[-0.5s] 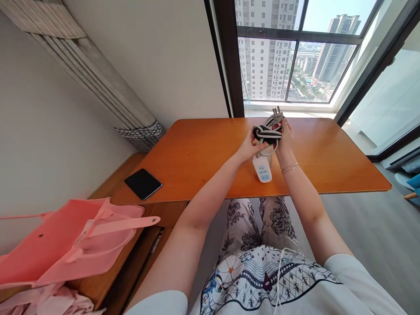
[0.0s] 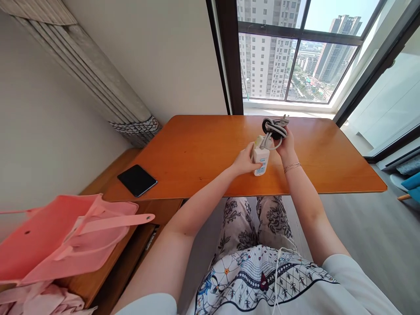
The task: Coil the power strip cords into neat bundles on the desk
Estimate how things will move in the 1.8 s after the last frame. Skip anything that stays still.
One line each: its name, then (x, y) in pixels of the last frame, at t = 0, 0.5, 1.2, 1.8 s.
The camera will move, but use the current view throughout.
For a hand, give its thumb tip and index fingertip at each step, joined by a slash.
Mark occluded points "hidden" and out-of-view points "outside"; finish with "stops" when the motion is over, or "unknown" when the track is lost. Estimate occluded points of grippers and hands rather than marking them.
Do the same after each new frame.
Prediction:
bundle of power strips with coiled cords: (267, 144) (229, 127) (187, 142) (191, 144)
left hand: (261, 164)/(258, 143) (226, 146)/(220, 129) (194, 152)/(183, 138) (181, 162)/(179, 144)
right hand: (284, 121)/(278, 126) (264, 147)/(262, 148) (271, 161)/(269, 160) (269, 163)/(268, 162)

